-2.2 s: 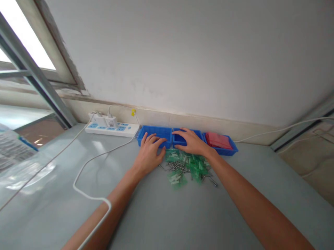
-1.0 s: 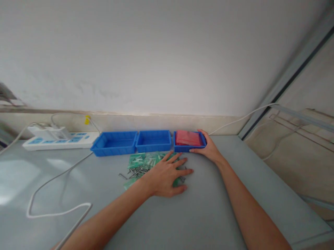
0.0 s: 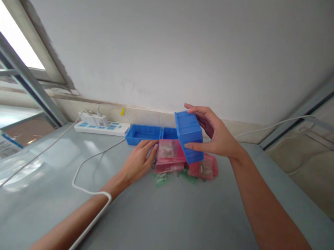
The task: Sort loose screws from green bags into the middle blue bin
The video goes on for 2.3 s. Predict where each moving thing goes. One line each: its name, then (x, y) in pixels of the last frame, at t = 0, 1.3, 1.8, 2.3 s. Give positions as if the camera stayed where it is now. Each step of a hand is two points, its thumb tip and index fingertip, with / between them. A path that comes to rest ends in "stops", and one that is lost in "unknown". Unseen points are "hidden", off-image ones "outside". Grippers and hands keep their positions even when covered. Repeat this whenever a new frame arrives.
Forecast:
blue plastic bin: (189, 137) (217, 135) (214, 142) (208, 141)
pink bag of screws: (169, 149) (176, 141) (172, 144) (168, 152)
left hand: (158, 148)/(162, 144) (174, 144)/(169, 133) (171, 148)/(174, 144) (169, 142)/(174, 140)
right hand: (187, 150)/(188, 114) (228, 132)/(226, 125) (222, 148)/(226, 133) (219, 152)/(213, 141)

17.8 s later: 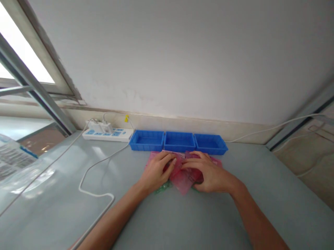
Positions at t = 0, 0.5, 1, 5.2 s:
pink bag of screws: (189, 170) (193, 147) (215, 135) (208, 142)
left hand: (175, 160)/(179, 159) (188, 149)/(187, 151) (201, 143)/(199, 145) (202, 152)/(202, 150)
right hand: (197, 183)/(181, 171) (195, 147)/(193, 139) (219, 138)/(221, 136) unknown

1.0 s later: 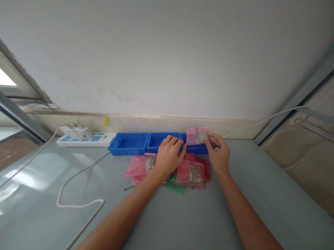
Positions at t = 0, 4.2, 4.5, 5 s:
pink bag of screws: (198, 136) (190, 144) stops
pink bag of screws: (192, 174) (192, 174) (193, 177) (193, 152)
left hand: (185, 145)/(184, 146) (186, 154)/(188, 152) (186, 165)/(184, 163) (188, 141)/(186, 141)

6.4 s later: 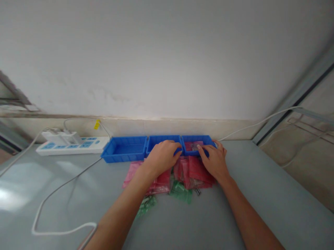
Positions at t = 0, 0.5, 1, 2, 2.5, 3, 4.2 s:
pink bag of screws: (200, 171) (200, 171) (205, 171) (195, 143) (195, 143) (194, 146) hidden
pink bag of screws: hidden hidden hidden (197, 177) (197, 177) (197, 177) (187, 151)
left hand: (180, 152)/(182, 151) (196, 170)/(193, 161) (195, 173)/(197, 160) (189, 154)/(182, 133) (182, 169)/(182, 164) (183, 165)/(187, 167) (178, 148)/(178, 145)
right hand: (199, 148)/(198, 149) (203, 147)/(201, 145) (208, 176)/(204, 162) (204, 150)/(206, 143) (201, 149)/(199, 144) (199, 151)/(197, 147) (196, 150)/(199, 139)

